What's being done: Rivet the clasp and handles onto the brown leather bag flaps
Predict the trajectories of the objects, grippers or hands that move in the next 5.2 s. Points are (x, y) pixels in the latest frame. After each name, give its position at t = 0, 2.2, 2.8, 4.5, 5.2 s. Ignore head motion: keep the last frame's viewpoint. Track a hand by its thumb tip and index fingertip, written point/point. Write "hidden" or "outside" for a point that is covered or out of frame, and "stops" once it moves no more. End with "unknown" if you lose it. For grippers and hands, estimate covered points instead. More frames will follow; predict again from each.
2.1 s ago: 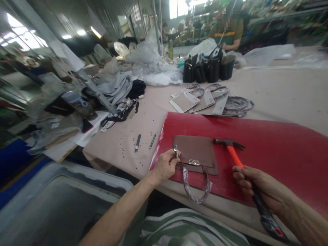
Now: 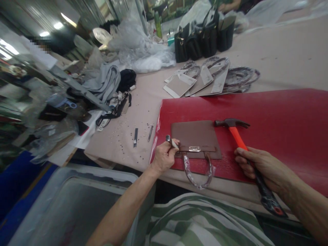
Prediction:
claw hammer with orange and black handle: (247, 156) hidden (236, 156) (227, 147) (271, 155)
silver pronged punch: (172, 142) (172, 147) (174, 147) (180, 144) (174, 145)

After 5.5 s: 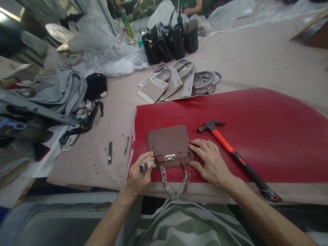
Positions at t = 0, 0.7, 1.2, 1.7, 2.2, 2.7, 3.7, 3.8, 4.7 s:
silver pronged punch: (147, 166) (166, 152) (173, 161) (173, 161) (177, 162) (175, 161) (179, 154) (178, 155) (184, 160)
left hand: (151, 162)/(154, 159) (173, 156)/(175, 154) (182, 159)/(183, 156) (182, 159)/(182, 155) (183, 159)/(185, 156) (182, 158)/(184, 156) (183, 155)/(187, 153) (183, 156)/(187, 154) (185, 172)/(189, 164)

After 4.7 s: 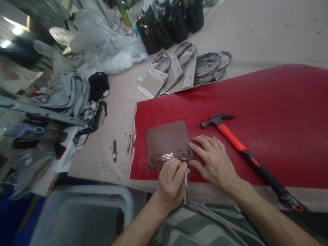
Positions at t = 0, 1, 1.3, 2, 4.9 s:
silver pronged punch: (184, 160) (172, 158) (175, 157) (180, 152) (165, 142)
left hand: (185, 172)/(188, 164) (180, 155)/(182, 153) (180, 155)/(183, 153) (183, 155)/(187, 153) (173, 139)/(176, 136)

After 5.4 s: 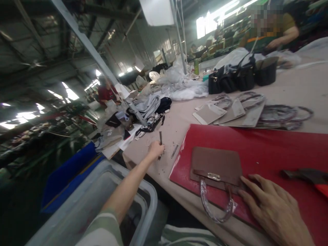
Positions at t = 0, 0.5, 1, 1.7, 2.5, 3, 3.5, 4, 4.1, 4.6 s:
silver pronged punch: (160, 142) (153, 145) (152, 148) stops
black flat punch: (160, 151) (160, 151) (160, 151) (160, 151) (160, 151) (160, 151) (160, 151) (174, 153) (181, 156) (187, 159)
left hand: (163, 146)/(163, 149) (154, 148)/(151, 149) (199, 175)/(198, 174) (190, 172)/(195, 178) (197, 175)/(201, 177) (170, 154)/(172, 155) (161, 154)/(159, 154) (176, 153)/(174, 151) (183, 156)/(181, 153) (191, 162)/(190, 159)
right hand: (242, 190)/(239, 179) (241, 189)/(239, 179) (241, 191)/(230, 180) (233, 187)/(226, 189) (230, 187)/(233, 189) (225, 186)/(225, 176) stops

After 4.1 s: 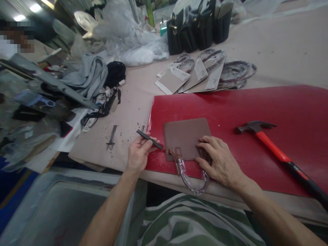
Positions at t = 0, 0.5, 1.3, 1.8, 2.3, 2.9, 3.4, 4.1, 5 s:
claw hammer with orange and black handle: (287, 162) (287, 162) (287, 162) (287, 162) (287, 162) (287, 162) (289, 181) (311, 177) (263, 158)
black flat punch: (150, 139) (158, 141) (178, 150) (180, 151) (181, 149) (185, 146) (185, 147) (188, 145) (184, 150)
left hand: (152, 140)/(149, 135) (162, 143)/(161, 138) (181, 153)/(182, 147) (183, 153)/(185, 149) (182, 151)/(187, 148) (185, 150)/(189, 148) (186, 151)/(190, 148) (187, 151)/(191, 147) (186, 153)/(188, 151)
right hand: (198, 157)/(197, 148) (198, 157)/(197, 147) (198, 157)/(197, 147) (198, 157)/(197, 147) (198, 157)/(198, 147) (252, 148)/(254, 144) (273, 157)/(278, 166) (261, 168)/(268, 174) (205, 152)/(205, 142)

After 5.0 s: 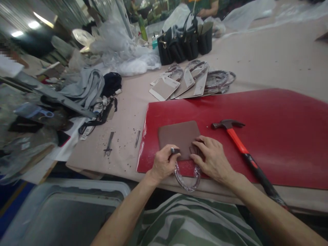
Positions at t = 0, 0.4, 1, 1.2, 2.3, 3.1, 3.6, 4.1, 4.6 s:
claw hammer with orange and black handle: (245, 153) (245, 153) (245, 153) (245, 153) (245, 153) (249, 170) hidden (270, 165) (255, 148)
black flat punch: (175, 150) (172, 149) (173, 149) (175, 150) (181, 146) (183, 145) (184, 145) (183, 147) (166, 135)
left hand: (178, 153)/(180, 151) (175, 151)/(178, 150) (178, 150)/(180, 148) (179, 151)/(182, 149) (182, 150)/(185, 149) (183, 150)/(185, 148) (183, 150)/(186, 148) (184, 150)/(186, 147) (171, 137)/(171, 137)
right hand: (195, 152)/(195, 142) (192, 154)/(191, 143) (193, 153)/(191, 143) (192, 154)/(191, 143) (221, 150)/(220, 143) (234, 157)/(248, 168) (243, 154)/(257, 166) (252, 143)/(258, 157) (193, 154)/(190, 142)

